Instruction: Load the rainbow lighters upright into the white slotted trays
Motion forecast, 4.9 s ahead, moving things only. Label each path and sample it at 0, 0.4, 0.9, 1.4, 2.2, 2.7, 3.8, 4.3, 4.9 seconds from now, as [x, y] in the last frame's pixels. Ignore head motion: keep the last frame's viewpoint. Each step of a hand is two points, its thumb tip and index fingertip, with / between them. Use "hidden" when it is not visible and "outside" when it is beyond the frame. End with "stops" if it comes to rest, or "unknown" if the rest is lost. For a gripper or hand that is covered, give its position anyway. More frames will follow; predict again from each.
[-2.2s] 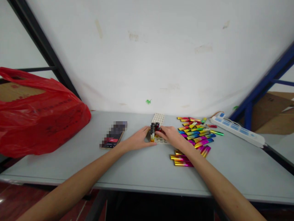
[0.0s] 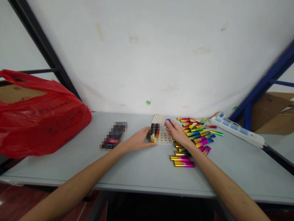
blue and gold lighter: [169, 123] [172, 126] [168, 126] [160, 133] [157, 134] stops
red and gold lighter: [183, 119] [183, 119] [183, 119] [183, 119] [183, 119] [182, 121] [173, 125] [169, 126] [170, 127]
right hand: [165, 120]/[165, 127] [165, 123]/[172, 131] [162, 125]/[165, 131] [155, 132]/[160, 136] [182, 120]/[180, 117] [182, 122]/[183, 119] [170, 118]/[177, 126] [162, 123]/[167, 131] [162, 123]/[169, 131]

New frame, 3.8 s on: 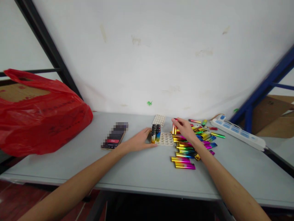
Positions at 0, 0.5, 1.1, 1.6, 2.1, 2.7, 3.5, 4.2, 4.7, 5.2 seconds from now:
red and gold lighter: [175, 126] [170, 127] [171, 128] [163, 137] [159, 138] [156, 138] stops
red and gold lighter: hidden [187, 124] [187, 124] [187, 124] [187, 124] [183, 125] [178, 125] [174, 125] [174, 123] [170, 129]
right hand: [171, 119]/[177, 127] [163, 124]/[168, 132] [163, 124]/[169, 132] [157, 135]/[166, 140] [158, 137]/[163, 140] [179, 128]/[179, 129] [172, 123]/[175, 123] [169, 122]/[175, 128] [168, 121]/[169, 127] [162, 126]/[169, 135]

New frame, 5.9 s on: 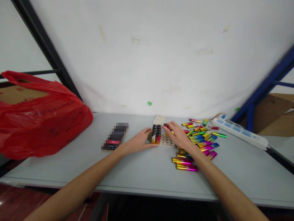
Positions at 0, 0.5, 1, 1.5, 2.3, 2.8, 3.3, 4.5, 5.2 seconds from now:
red and gold lighter: [170, 129] [164, 132] [163, 132] [163, 132] [163, 132] [163, 132] [163, 132] hidden hidden
red and gold lighter: [187, 124] [187, 124] [184, 126] [182, 128] [178, 124] [174, 123] [174, 128] [164, 132] [163, 133]
right hand: [164, 126]/[167, 132] [163, 132]/[164, 134] [178, 127]/[176, 125] [179, 130]/[178, 129] [173, 120]/[177, 126] [169, 121]/[169, 127] [167, 125]/[172, 133] [162, 133]/[166, 135] [181, 125]/[181, 127]

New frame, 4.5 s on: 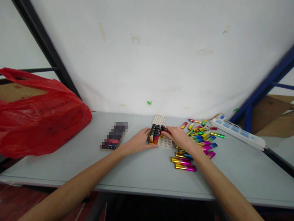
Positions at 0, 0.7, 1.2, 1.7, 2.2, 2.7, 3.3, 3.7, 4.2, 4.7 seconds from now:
red and gold lighter: [184, 126] [183, 126] [177, 124] [176, 125] [174, 127] [170, 129] [163, 134] stops
silver and gold lighter: [191, 126] [191, 126] [191, 126] [191, 126] [191, 126] [191, 126] [191, 126] [189, 126] [187, 126] [181, 123]
right hand: [162, 133]/[165, 134] [180, 125]/[180, 127] [175, 126]/[173, 122] unknown

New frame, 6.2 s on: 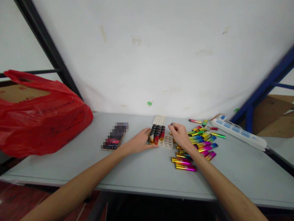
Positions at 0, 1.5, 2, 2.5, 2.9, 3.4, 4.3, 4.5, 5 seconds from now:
silver and gold lighter: [174, 126] [162, 137] [162, 137] [162, 137] [162, 137] [162, 137] [162, 137] [162, 137] hidden
red and gold lighter: [195, 121] [195, 121] [195, 121] [189, 125] [185, 118] [180, 121] [171, 126] [167, 134] [162, 139]
right hand: [167, 123]/[174, 132] [167, 129]/[173, 133] [193, 123]/[193, 120] [187, 126]/[188, 125] [181, 116]/[181, 118] unknown

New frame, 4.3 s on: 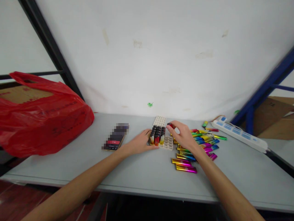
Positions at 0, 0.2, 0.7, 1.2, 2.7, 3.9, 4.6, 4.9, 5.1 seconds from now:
red and gold lighter: [171, 127] [167, 135] [162, 140] stops
green and gold lighter: hidden hidden hidden hidden [180, 127] [174, 127] [168, 133] stops
right hand: [167, 126]/[170, 131] [163, 133]/[169, 137] [159, 142]/[164, 141] [182, 123]/[181, 126] [174, 122]/[178, 129] [173, 120]/[167, 128] [166, 132]/[168, 132] [173, 127]/[171, 125] [186, 124]/[182, 126]

